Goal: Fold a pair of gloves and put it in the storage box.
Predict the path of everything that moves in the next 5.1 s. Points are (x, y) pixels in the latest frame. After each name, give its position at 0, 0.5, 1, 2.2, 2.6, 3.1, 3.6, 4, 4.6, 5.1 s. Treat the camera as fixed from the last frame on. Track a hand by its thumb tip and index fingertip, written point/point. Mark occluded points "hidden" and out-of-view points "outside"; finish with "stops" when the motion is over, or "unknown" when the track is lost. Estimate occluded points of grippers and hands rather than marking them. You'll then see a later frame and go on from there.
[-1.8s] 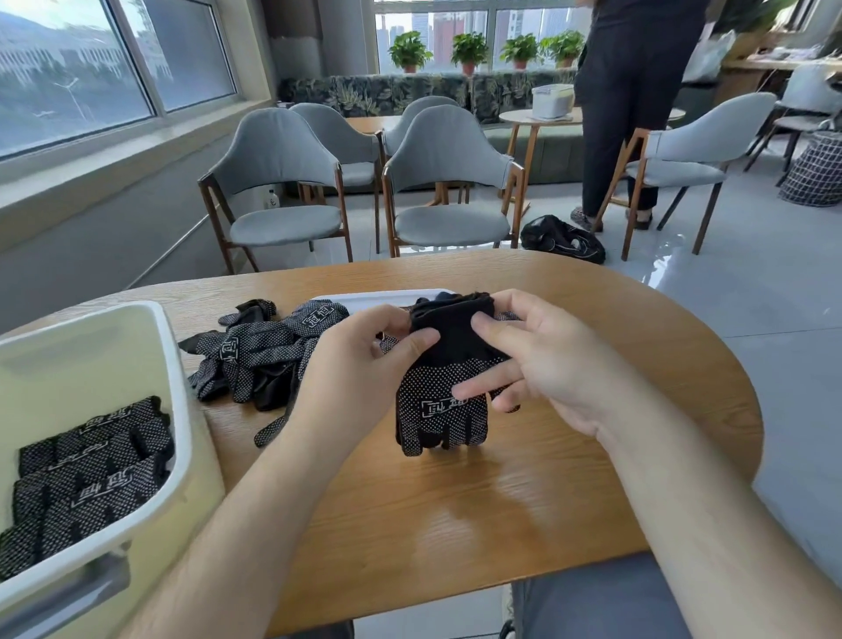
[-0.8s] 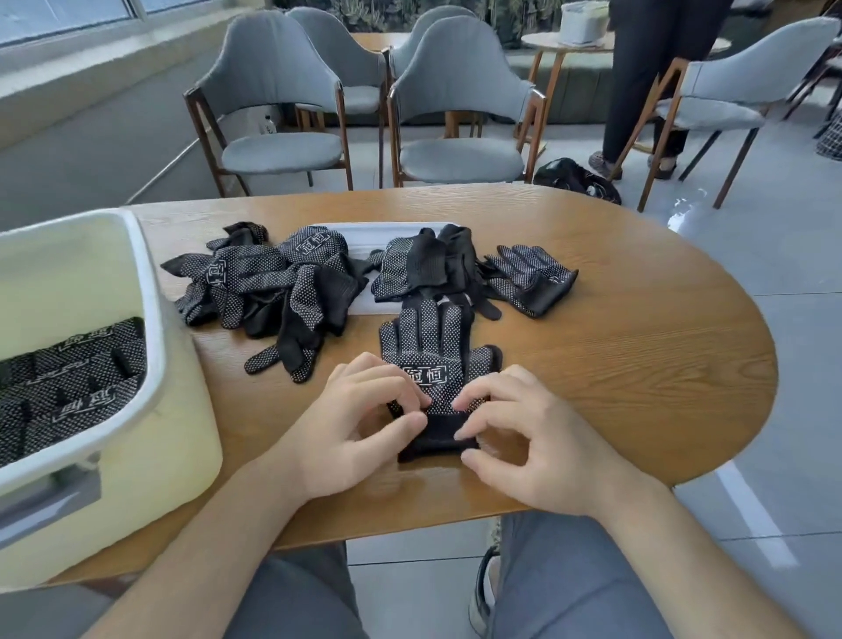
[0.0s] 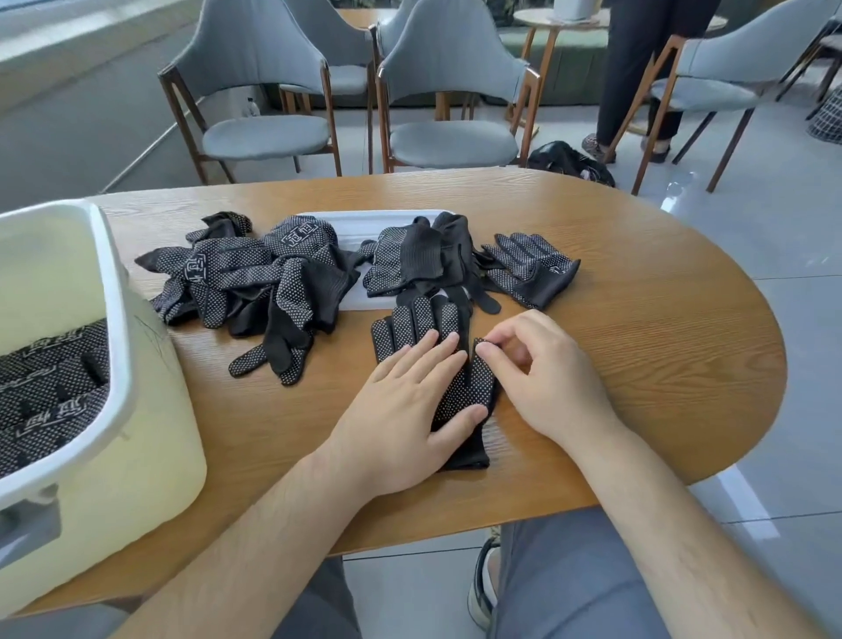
pair of black dotted gloves: (441, 382) (442, 383) (444, 387) (444, 391) (445, 394) (444, 390) (445, 391) (445, 394) (453, 404) (450, 403)
left hand: (482, 406)/(466, 342) (482, 433)/(475, 387) (485, 436)/(480, 391) (491, 447)/(484, 365) (481, 433)/(480, 393) (478, 440)/(482, 404) (479, 466)/(466, 447) (498, 479)/(482, 458) (398, 340)/(387, 339) (418, 318)/(409, 314)
right hand: (482, 346)/(488, 346) (483, 327)/(481, 324) (460, 317)/(465, 322) (433, 314)/(435, 320) (431, 307)/(429, 311) (411, 314)/(413, 315) (380, 335)/(387, 327) (386, 335)/(395, 336) (459, 290)/(458, 307) (453, 308)/(450, 316)

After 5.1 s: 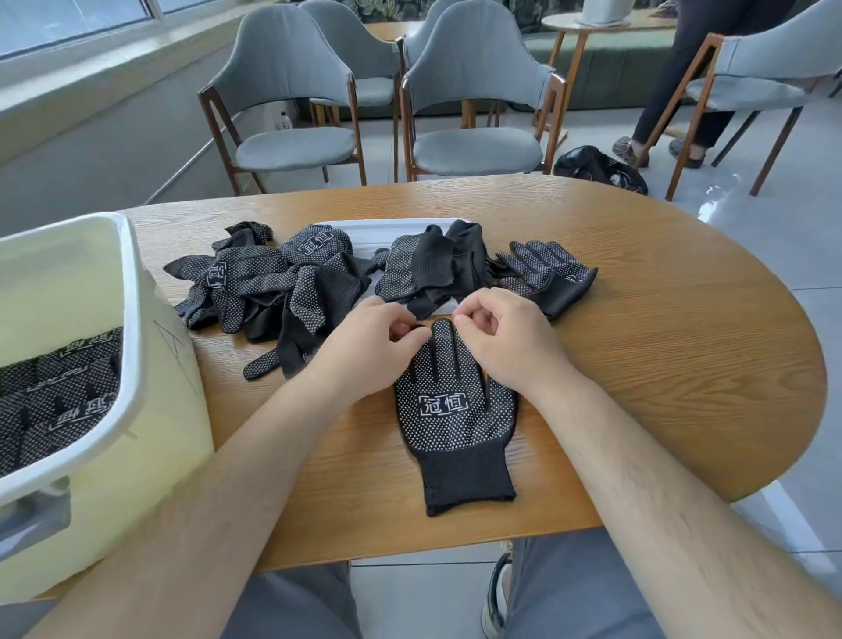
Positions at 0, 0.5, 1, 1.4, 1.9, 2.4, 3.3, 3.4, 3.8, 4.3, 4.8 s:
left hand: (426, 326)/(418, 322) (423, 331)/(416, 318) (421, 319)/(415, 310) (445, 339)/(432, 320) (444, 342)/(431, 324) (448, 346)/(425, 317) (437, 379)/(419, 361) (441, 380)/(421, 360) (446, 398)/(441, 390) (447, 440)/(460, 418) (461, 493)/(449, 456)
right hand: (461, 317)/(459, 324) (437, 322)/(441, 320) (453, 307)/(443, 292) (463, 332)/(466, 326) (468, 321)/(460, 308) (435, 320)/(450, 321) (497, 355)/(506, 353) (498, 355)/(503, 345) (498, 357)/(497, 344) (482, 424)/(464, 412) (504, 491)/(489, 463)

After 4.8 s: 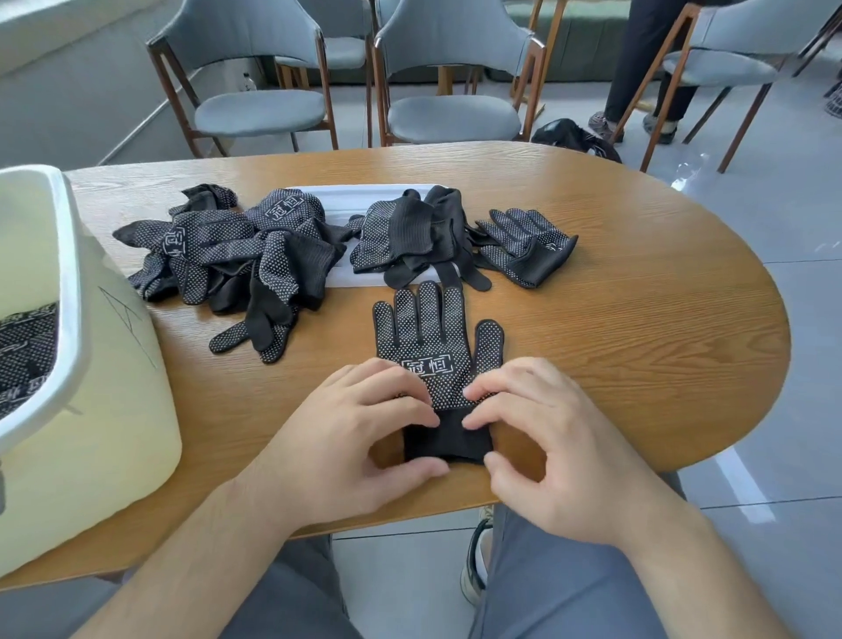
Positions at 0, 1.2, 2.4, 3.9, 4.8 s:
pair of black dotted gloves: (438, 373) (432, 354) (430, 360) (435, 345) (402, 260)
left hand: (445, 463)/(432, 426) (426, 369)/(421, 347) (432, 392)/(414, 357) (379, 328)/(351, 335) (363, 246)/(366, 227)
right hand: (488, 459)/(473, 431) (451, 365)/(442, 333) (446, 381)/(445, 344) (467, 327)/(460, 327) (424, 245)/(432, 231)

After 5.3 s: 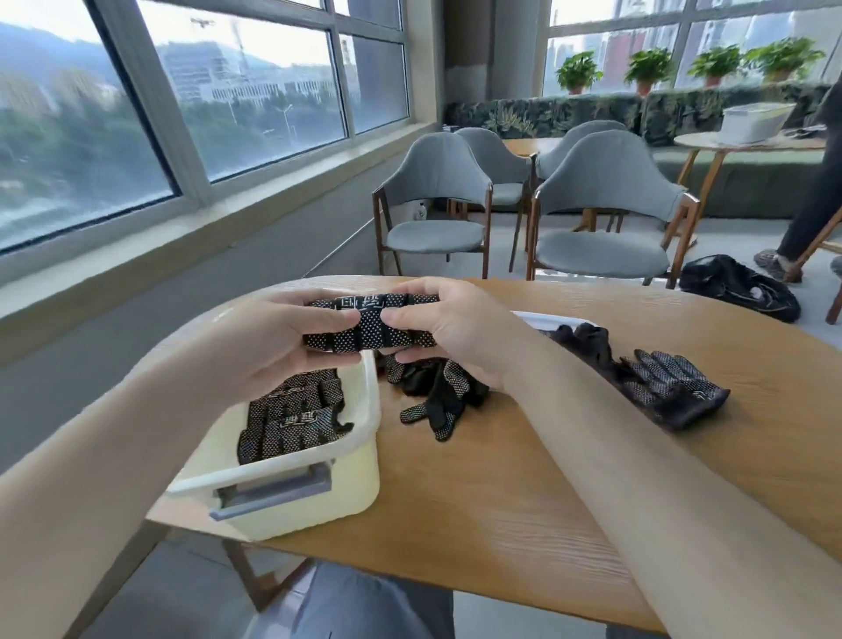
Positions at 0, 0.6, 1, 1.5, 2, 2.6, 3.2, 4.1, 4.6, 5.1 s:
pair of black dotted gloves: (371, 323) (289, 363) (295, 441) (297, 455) (289, 438) stops
black dotted glove: (674, 386) (674, 386) hidden hidden hidden hidden (669, 378) (656, 401) (615, 408) (594, 426)
left hand: (355, 324)/(371, 306) (266, 377)/(276, 369) (268, 448)/(285, 431) (273, 474)/(273, 450) (306, 361)/(300, 364) (528, 343)/(528, 337) (597, 420)/(601, 407) (609, 432)/(614, 410) (589, 424)/(579, 390) (564, 425)/(584, 392)
right hand: (386, 317)/(385, 301) (290, 366)/(296, 356) (306, 439)/(304, 431) (292, 468)/(307, 437) (307, 358)/(317, 361) (534, 331)/(534, 349) (647, 421)/(650, 398) (644, 424)/(629, 411) (617, 437)/(590, 400) (605, 432)/(602, 392)

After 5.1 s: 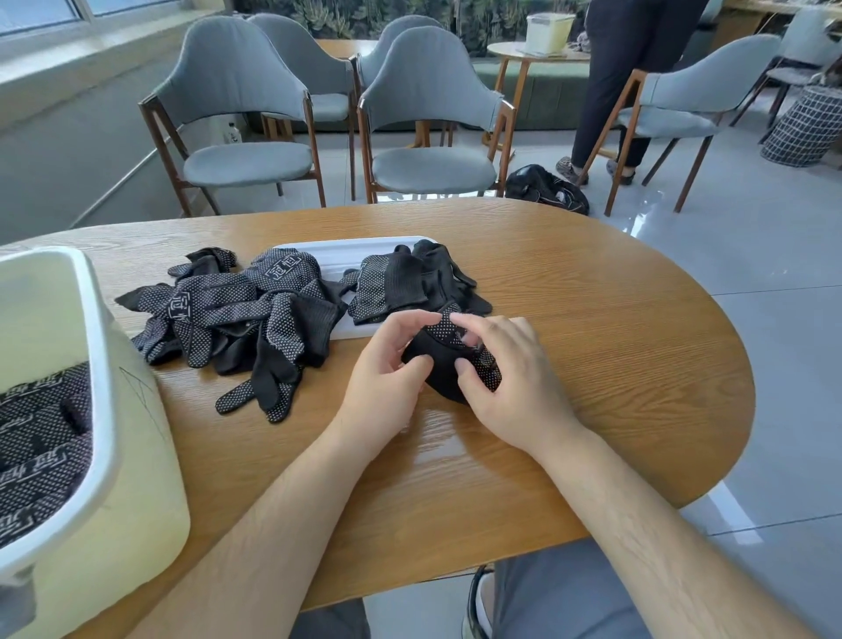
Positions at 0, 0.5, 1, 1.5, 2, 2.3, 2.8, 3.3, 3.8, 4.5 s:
black dotted glove: (453, 353) (459, 354) (463, 345) (467, 355) (468, 325) (442, 372) (435, 324) (454, 418) (456, 440) (456, 440)
black dotted glove: (445, 277) (445, 277) (445, 277) (445, 277) (445, 277) (445, 277) (445, 277) (445, 277) (452, 284) (479, 284)
left hand: (422, 364)/(437, 324) (433, 354)/(438, 333) (412, 305)/(435, 358) (450, 289)/(454, 276) (461, 281)/(436, 290) (437, 316)/(415, 320) (431, 387)/(427, 376) (458, 496)/(441, 486) (432, 311)/(420, 307) (420, 315)/(409, 305)
right hand: (464, 361)/(455, 319) (452, 372)/(463, 344) (480, 309)/(479, 303) (498, 282)/(502, 239) (495, 267)/(491, 235) (478, 308)/(467, 300) (477, 384)/(465, 371) (479, 492)/(473, 490) (461, 302)/(462, 292) (540, 276)/(528, 284)

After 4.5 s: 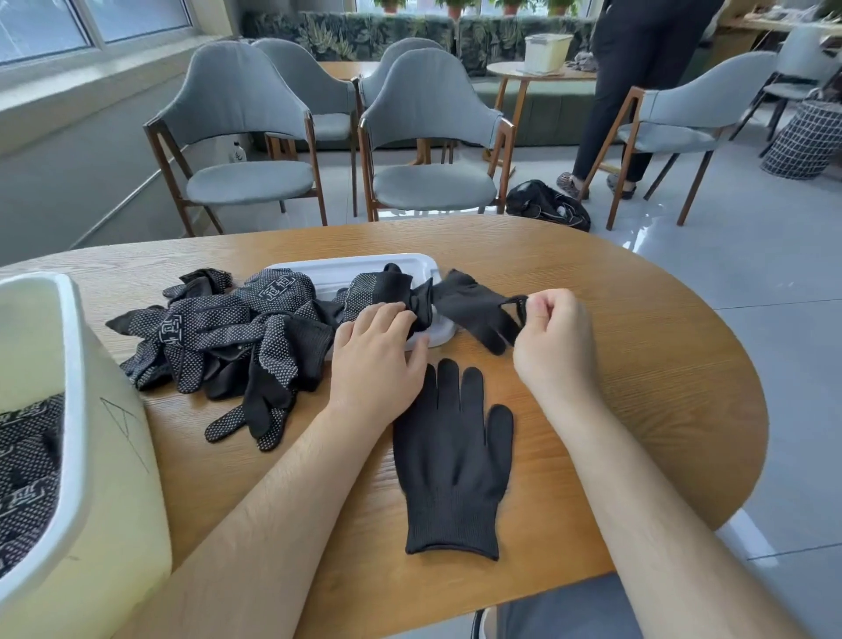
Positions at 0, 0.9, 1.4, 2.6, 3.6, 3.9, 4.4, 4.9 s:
black dotted glove: (476, 308) (516, 352) (492, 356) (457, 435) (463, 503) (474, 492) (474, 476) (467, 475)
left hand: (417, 338)/(407, 327) (452, 334)/(445, 324) (453, 262)/(450, 271) (434, 451)/(433, 442) (447, 560)/(426, 547) (490, 477)/(462, 483) (507, 494)/(471, 471) (503, 489)/(470, 469)
right hand: (541, 298)/(529, 306) (501, 317)/(513, 310) (501, 269)/(491, 264) (481, 448)/(481, 440) (482, 543)/(488, 543) (520, 403)/(533, 432) (504, 394)/(524, 428) (510, 426)/(503, 396)

